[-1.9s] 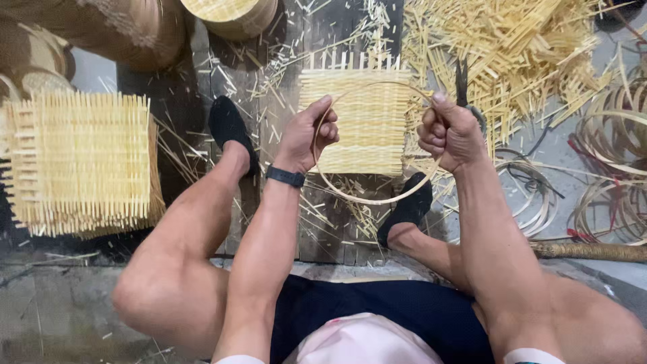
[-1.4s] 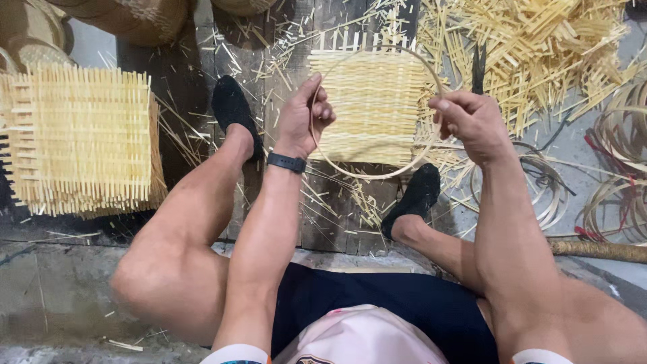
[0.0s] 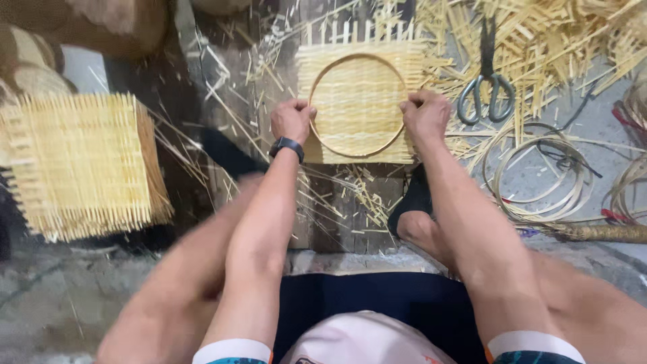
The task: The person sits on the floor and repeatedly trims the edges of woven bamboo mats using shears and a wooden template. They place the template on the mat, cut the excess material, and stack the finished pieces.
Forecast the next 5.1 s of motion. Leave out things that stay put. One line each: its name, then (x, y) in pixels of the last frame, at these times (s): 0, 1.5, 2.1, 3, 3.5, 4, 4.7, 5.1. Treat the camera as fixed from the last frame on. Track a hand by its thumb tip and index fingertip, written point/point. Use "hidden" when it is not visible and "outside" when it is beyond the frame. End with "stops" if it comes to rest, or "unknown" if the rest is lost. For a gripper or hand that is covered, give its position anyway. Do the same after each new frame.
thin bamboo hoop: (358, 105) (368, 110) (369, 111) (363, 123) (367, 127) (366, 132) (362, 136) (359, 140)
woven bamboo mat: (360, 98) (371, 100) (373, 105) (364, 124) (367, 130) (366, 135) (364, 141) (359, 144)
left hand: (312, 110)/(308, 106) (347, 74)/(344, 73) (351, 65)/(347, 71) (354, 65)/(348, 69) (358, 71)/(349, 75) (325, 102)/(323, 108) (320, 107)/(317, 116) (315, 112)/(312, 125)
right hand: (404, 104)/(412, 97) (340, 159)/(347, 123) (336, 156)/(337, 128) (379, 59)/(380, 74) (370, 61)/(376, 66) (343, 70)/(362, 83) (319, 101)/(339, 101) (317, 103)/(337, 106)

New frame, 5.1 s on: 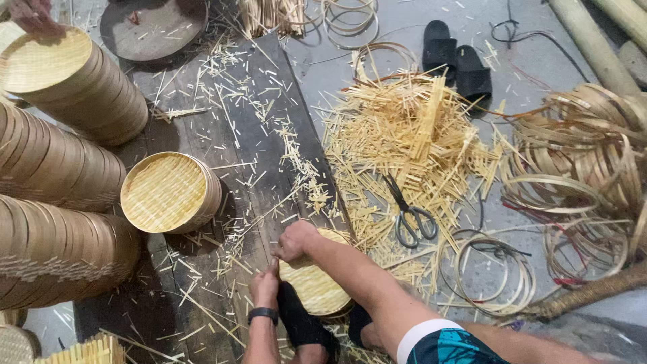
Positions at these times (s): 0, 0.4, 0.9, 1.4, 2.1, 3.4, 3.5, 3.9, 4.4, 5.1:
thin bamboo hoop: (316, 273) (315, 258) hidden hidden hidden hidden hidden hidden hidden hidden
woven bamboo mat: (316, 276) (315, 258) (313, 268) (322, 267) (318, 239) (311, 242) (311, 243) (310, 243) (311, 245) (314, 248)
round wooden template: hidden (317, 264) (318, 266) (327, 263) (318, 239) (313, 244) (313, 245) (314, 245) (315, 247) (318, 250)
large metal shears: (407, 212) (407, 212) (407, 212) (407, 212) (407, 212) (390, 243) (390, 230) (366, 246) (370, 245) (359, 236)
left hand: (275, 262)/(276, 274) (294, 249)/(280, 246) (327, 307)/(328, 298) (272, 272)/(268, 269) (236, 248)/(232, 246) (327, 264)/(305, 228) (327, 265)/(306, 229) (327, 264)/(306, 228) (331, 266)/(306, 231) (333, 272)/(311, 234)
right hand: (271, 254)/(289, 251) (379, 234)/(382, 230) (385, 279)/(382, 266) (331, 288)/(310, 247) (317, 253)/(311, 216) (384, 258)/(395, 257) (382, 246)/(387, 250) (362, 264)/(371, 274) (376, 264)/(389, 248) (364, 245)/(378, 238)

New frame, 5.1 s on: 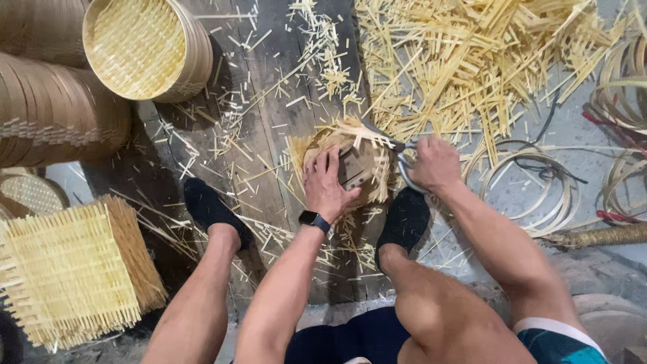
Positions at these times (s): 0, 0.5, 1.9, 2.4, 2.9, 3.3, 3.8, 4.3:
woven bamboo mat: (340, 162) (343, 165) (333, 167) (332, 171) (332, 171) (332, 172) stops
round wooden template: (344, 165) (344, 168) (335, 169) (333, 172) (334, 172) stops
large metal shears: (400, 151) (409, 155) (393, 147) (383, 145) (389, 146) (390, 158) stops
left hand: (358, 191)/(338, 146) (347, 198)/(342, 147) (363, 182)/(337, 148) (356, 196)/(346, 155) (355, 184)/(308, 150) (354, 182)/(307, 152) (352, 199)/(323, 151) (341, 209)/(332, 156)
right hand: (405, 158)/(424, 150) (415, 154)/(423, 145) (413, 145)/(407, 135) (409, 139)/(412, 136) (401, 159)/(419, 141) (415, 170)/(417, 161) (398, 162)/(410, 147) (399, 161)/(404, 142)

